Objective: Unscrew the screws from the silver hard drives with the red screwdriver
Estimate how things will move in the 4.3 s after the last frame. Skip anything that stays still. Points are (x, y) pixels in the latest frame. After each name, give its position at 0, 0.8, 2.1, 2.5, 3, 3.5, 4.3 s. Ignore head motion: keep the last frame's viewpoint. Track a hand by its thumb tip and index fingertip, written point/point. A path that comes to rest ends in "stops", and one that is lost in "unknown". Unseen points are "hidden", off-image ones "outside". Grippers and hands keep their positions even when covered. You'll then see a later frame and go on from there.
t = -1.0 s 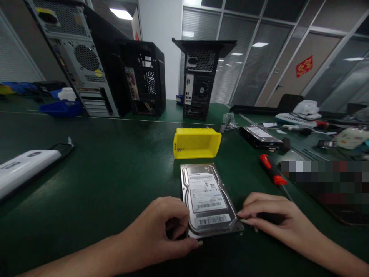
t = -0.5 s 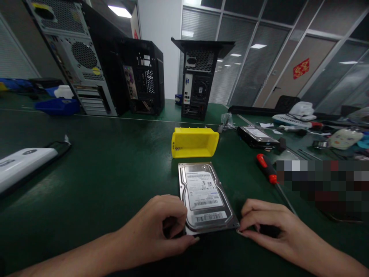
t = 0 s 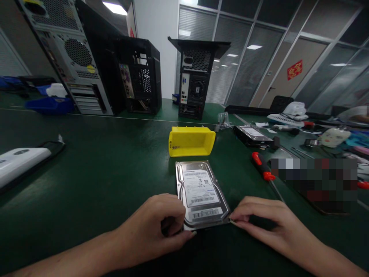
right hand: (239, 226)/(230, 223) (245, 230)/(227, 217) (312, 200)/(304, 183) (270, 230)/(255, 216) (239, 233)/(236, 237) (245, 232)/(236, 233) (239, 224)/(230, 222)

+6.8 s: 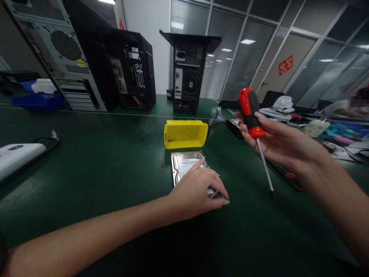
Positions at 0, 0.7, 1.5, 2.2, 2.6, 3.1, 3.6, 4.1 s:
red and black screwdriver: (254, 125) (272, 139) (269, 143) (272, 140) (265, 142) (259, 139) (266, 141) (269, 140)
right hand: (257, 121)/(241, 121) (276, 143)/(271, 132) (272, 150)/(264, 128) (268, 145)/(262, 128) (251, 157)/(250, 146) (256, 152)/(244, 130) (259, 153)/(247, 134) (250, 160)/(246, 143)

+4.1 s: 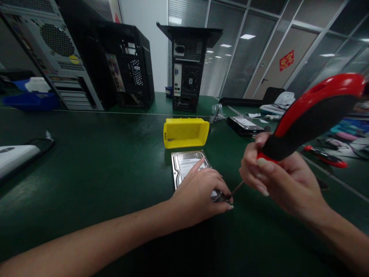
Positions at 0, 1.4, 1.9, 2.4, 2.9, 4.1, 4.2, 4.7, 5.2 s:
red and black screwdriver: (285, 140) (273, 136) (279, 138) (281, 142) (279, 140) (286, 141) (291, 140) (293, 142) (290, 139)
right hand: (260, 162)/(256, 143) (270, 150)/(253, 135) (265, 153)/(260, 137) (263, 156)/(261, 141) (281, 142)/(263, 129) (291, 140)/(271, 128) (283, 142)/(278, 135) (284, 141)/(280, 135) (281, 143)/(276, 128)

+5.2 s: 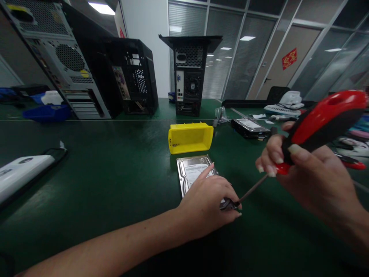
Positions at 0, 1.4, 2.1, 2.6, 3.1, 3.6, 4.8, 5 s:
red and black screwdriver: (299, 145) (316, 153) (313, 151) (314, 152) (305, 147) (294, 146) (304, 153) (306, 153)
yellow plastic bin: (190, 138) (190, 138) (182, 141) (182, 142) (182, 141) (183, 142) (180, 143) (180, 143)
left hand: (240, 215)/(242, 211) (172, 149)/(176, 143) (175, 153)/(176, 151) (168, 154)/(170, 154) (167, 154)/(171, 154) (167, 152)/(171, 155) (190, 221)/(190, 216) (190, 221)/(190, 218)
right hand: (289, 148)/(284, 133) (293, 159)/(285, 143) (288, 156)/(280, 136) (287, 159)/(278, 131) (291, 155)/(281, 122) (276, 157)/(288, 119) (289, 159)/(280, 139) (293, 161)/(283, 141)

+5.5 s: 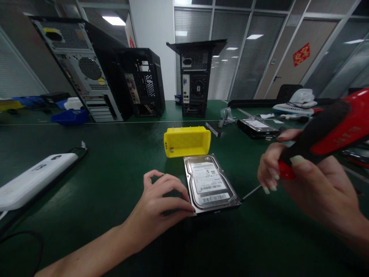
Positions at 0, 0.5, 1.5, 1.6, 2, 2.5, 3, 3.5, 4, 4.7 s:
red and black screwdriver: (303, 150) (302, 152) (299, 152) (299, 152) (299, 153) (296, 153) (297, 152) (299, 153) (298, 152) (301, 147)
left hand: (193, 210)/(194, 211) (181, 215)/(186, 212) (185, 209)/(189, 207) (184, 205)/(190, 205) (184, 203)/(188, 204) (185, 229)/(187, 222) (181, 243)/(189, 245) (180, 229)/(189, 234) (184, 217)/(187, 222) (190, 207)/(196, 209)

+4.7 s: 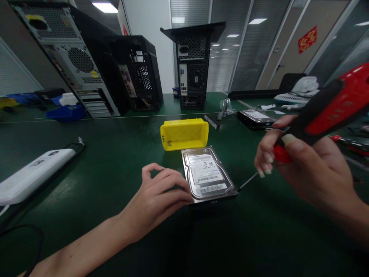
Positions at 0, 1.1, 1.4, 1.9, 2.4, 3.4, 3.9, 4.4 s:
red and black screwdriver: (300, 132) (298, 135) (297, 133) (296, 136) (287, 129) (309, 133) (292, 129) (304, 123)
left hand: (187, 198)/(192, 200) (186, 199)/(193, 197) (186, 204)/(194, 200) (183, 206)/(191, 201) (189, 204)/(191, 198) (193, 205)/(191, 196) stops
right hand: (287, 141)/(278, 126) (293, 141)/(277, 127) (297, 139)/(276, 123) (279, 147)/(278, 130) (285, 137)/(267, 119) (282, 136)/(283, 117) (277, 134)/(275, 132) (311, 119)/(298, 94)

